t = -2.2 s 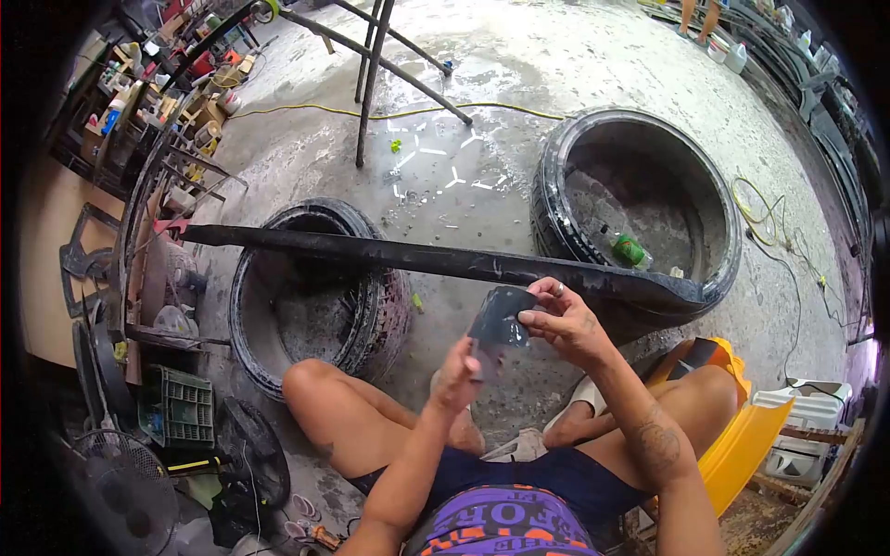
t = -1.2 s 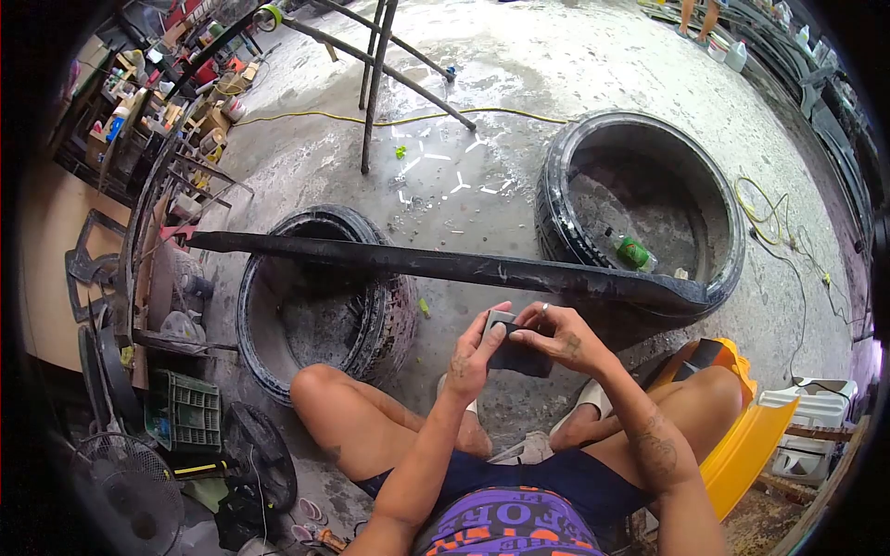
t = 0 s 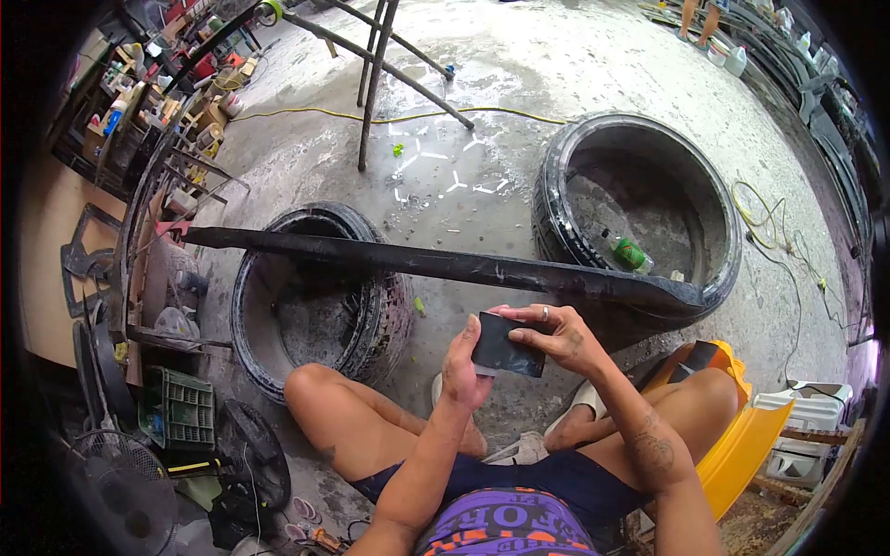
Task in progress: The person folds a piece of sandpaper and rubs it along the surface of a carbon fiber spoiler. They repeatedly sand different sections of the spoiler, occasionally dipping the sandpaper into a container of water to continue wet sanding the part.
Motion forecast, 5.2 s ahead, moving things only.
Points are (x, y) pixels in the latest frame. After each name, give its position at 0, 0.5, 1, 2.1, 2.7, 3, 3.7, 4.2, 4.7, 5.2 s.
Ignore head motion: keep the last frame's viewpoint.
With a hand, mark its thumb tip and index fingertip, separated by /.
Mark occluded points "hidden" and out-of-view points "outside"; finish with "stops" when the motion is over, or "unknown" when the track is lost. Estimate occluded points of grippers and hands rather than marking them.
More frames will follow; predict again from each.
dark folded sandpaper: (509, 346) (505, 343) (491, 334) (516, 348) (682, 321) (562, 264) (422, 255) (452, 259) (515, 264) (528, 270)
long black carbon fiber spoiler: (445, 264) (445, 264) (445, 264) (445, 264) (445, 264) (452, 270) (437, 278) (426, 274) stops
left hand: (467, 317)/(503, 308) (471, 316)/(502, 311) (485, 326)/(484, 308) (520, 339)/(523, 335) (693, 305)/(697, 315) (576, 257)/(569, 261) (434, 249)/(424, 249) (467, 253)/(455, 248) (532, 268)/(521, 259) (550, 278)/(539, 266)
right hand: (514, 335)/(501, 313) (510, 335)/(502, 318) (495, 365)/(508, 332) (685, 413)/(678, 417) (717, 326)/(700, 331) (642, 313)/(653, 266) (631, 306)/(641, 277) stops

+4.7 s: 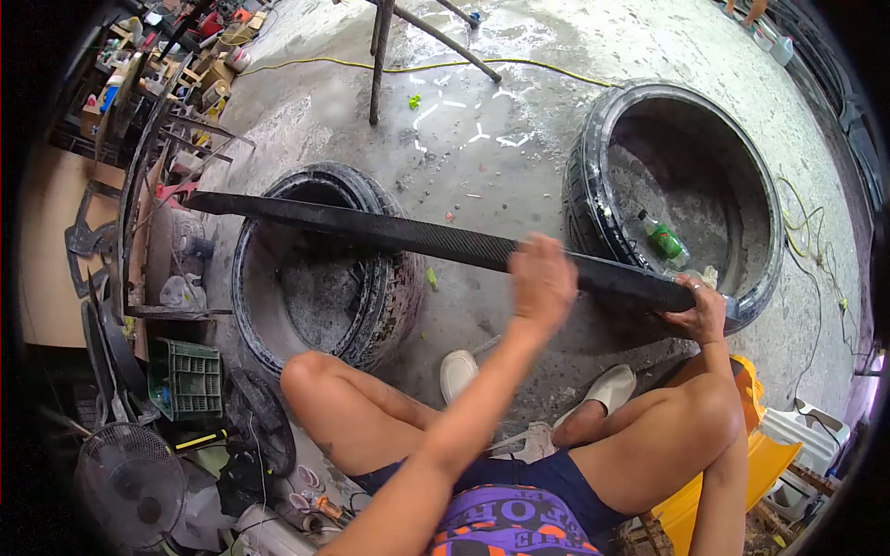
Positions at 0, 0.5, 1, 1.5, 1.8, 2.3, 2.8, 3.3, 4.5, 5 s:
dark folded sandpaper: (542, 254) (557, 262) (451, 238) (451, 240) (451, 238) (451, 240) (451, 240) (451, 240) (471, 247) (545, 256)
long black carbon fiber spoiler: (442, 242) (443, 241) (485, 253) (481, 244) (482, 243) (481, 243) (480, 243) (484, 244) (493, 247) (477, 250)
left hand: (562, 261)/(551, 250) (581, 275)/(570, 258) (461, 235)/(444, 233) (462, 236)/(444, 234) (461, 236)/(443, 233) (461, 236)/(444, 235) (463, 236)/(444, 235) (462, 235)/(444, 234) (486, 242)/(472, 241) (561, 266)/(553, 258)
right hand: (668, 311)/(681, 282) (664, 312)/(678, 282) (680, 297)/(682, 282) (675, 287)/(672, 281) (672, 284)/(671, 278) (671, 287)/(669, 282) (669, 280)/(673, 282) (686, 288)/(689, 286) (681, 331)/(688, 283) (677, 323)/(684, 283)

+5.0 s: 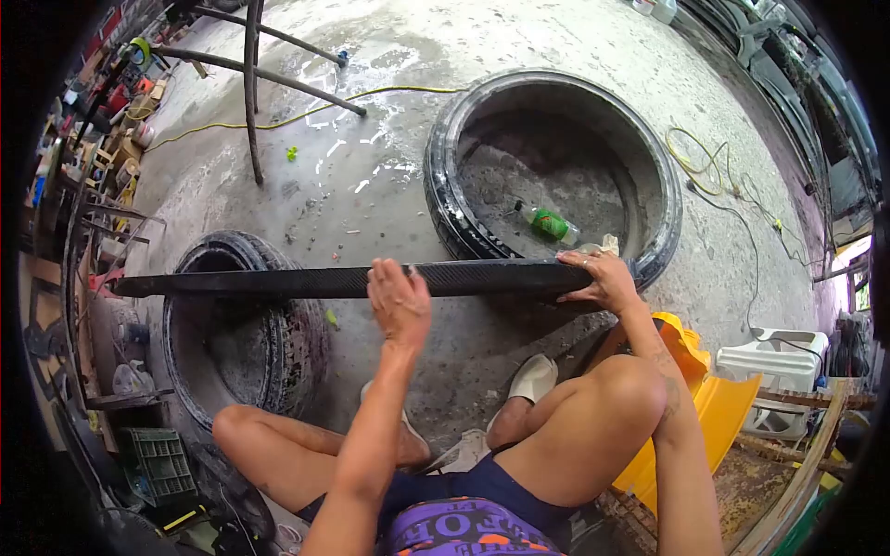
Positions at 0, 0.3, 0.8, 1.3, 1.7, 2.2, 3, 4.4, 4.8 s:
dark folded sandpaper: (400, 274) (535, 262) (407, 272) (327, 276) (343, 277) (287, 274) (503, 280) (508, 270) (398, 274)
long black carbon fiber spoiler: (370, 282) (361, 281) (339, 281) (322, 281) (319, 282) (313, 279) (353, 281) (353, 281) (360, 281)
left hand: (419, 278)/(408, 273) (544, 273)/(540, 265) (426, 270)/(419, 265) (347, 274)/(337, 272) (363, 276)/(350, 269) (301, 267)/(294, 268) (520, 293)/(513, 282) (528, 279)/(516, 264) (420, 268)/(405, 268)

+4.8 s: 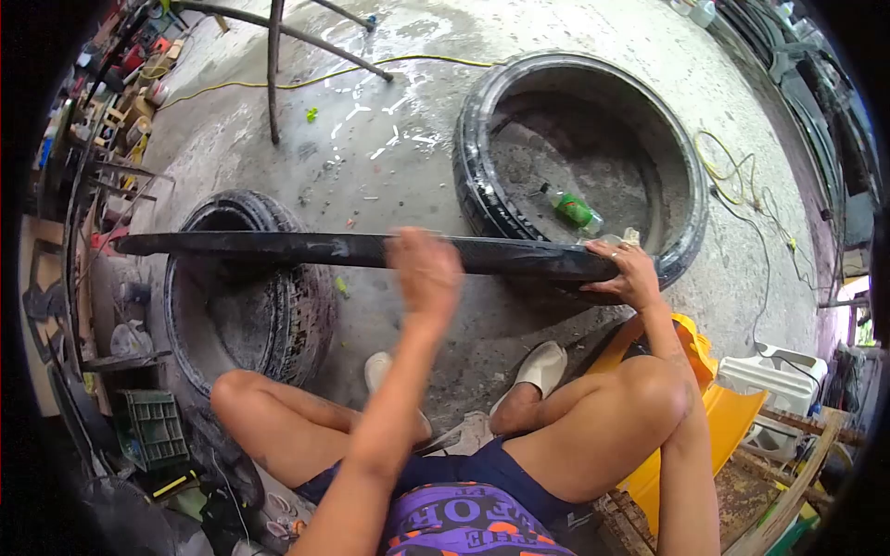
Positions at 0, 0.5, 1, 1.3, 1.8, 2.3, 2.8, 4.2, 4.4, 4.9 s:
dark folded sandpaper: (421, 246) (437, 248) (455, 250) (449, 249) (437, 249) (513, 248) (525, 243) (366, 238) (342, 241) (397, 235)
long black carbon fiber spoiler: (378, 250) (388, 251) (389, 252) (385, 251) (397, 253) (433, 253) (430, 253) (346, 245) (321, 245) (321, 243)
left hand: (444, 242)/(429, 241) (457, 240)/(443, 241) (481, 250)/(466, 244) (471, 247)/(459, 246) (461, 244)/(446, 245) (531, 254)/(521, 245) (545, 249)/(536, 240) (385, 235)/(375, 227) (356, 234)/(349, 230) (412, 231)/(405, 227)
right hand: (588, 287)/(591, 243) (589, 285)/(593, 237) (589, 287)/(600, 244) (587, 287)/(599, 246) (617, 294)/(630, 243) (626, 291)/(631, 250) (625, 288)/(633, 251) (629, 294)/(636, 247) (584, 295)/(592, 227) (556, 280)/(556, 240)

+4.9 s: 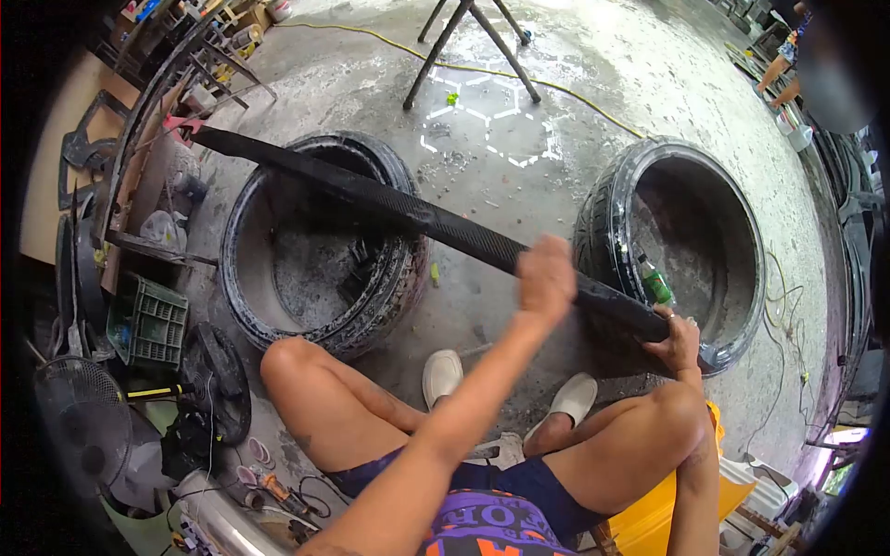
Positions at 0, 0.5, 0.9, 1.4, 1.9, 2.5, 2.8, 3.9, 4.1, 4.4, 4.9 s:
dark folded sandpaper: (549, 257) (569, 278) (579, 279) (643, 314) (632, 322) (470, 231) (548, 268) (428, 209) (530, 253) (423, 208) (428, 219)
long black carbon fiber spoiler: (448, 228) (448, 229) (462, 231) (479, 232) (472, 231) (452, 228) (447, 229) (443, 229) (444, 228) (444, 227) (457, 234)
left hand: (565, 259)/(560, 253) (564, 277)/(559, 260) (598, 286)/(592, 274) (654, 323)/(654, 310) (644, 336)/(644, 318) (489, 229)/(479, 221) (546, 261)/(539, 253) (447, 207)/(436, 203) (545, 259)/(542, 246) (442, 203)/(432, 201) (448, 215)/(441, 209)

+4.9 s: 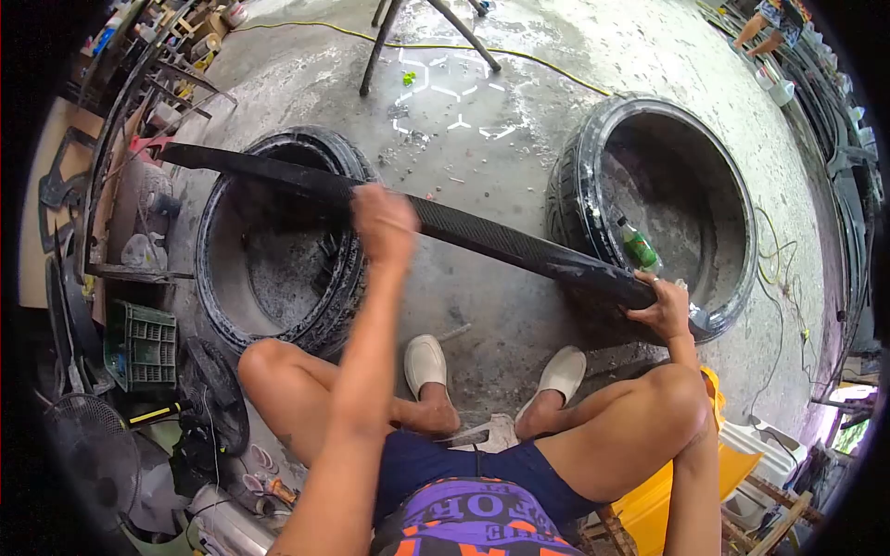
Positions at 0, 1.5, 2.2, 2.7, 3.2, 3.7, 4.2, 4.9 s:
dark folded sandpaper: (381, 204) (429, 216) (407, 205) (422, 207) (474, 236) (528, 255) (488, 212) (516, 219)
long black carbon fiber spoiler: (417, 215) (424, 218) (447, 218) (470, 236) (461, 230) (455, 221) (488, 224) (506, 231)
left hand: (401, 197)/(394, 192) (448, 213)/(430, 206) (425, 205)/(405, 191) (459, 216)/(441, 207) (492, 242)/(484, 227) (529, 250)/(515, 237) (509, 220)/(492, 208) (552, 245)/(540, 222)
right hand: (631, 313)/(640, 275) (655, 318)/(662, 253) (579, 291)/(584, 254) (578, 298)/(582, 264) (579, 295)/(581, 262) (585, 290)/(583, 251) (621, 297)/(625, 271) (620, 297)/(626, 282)

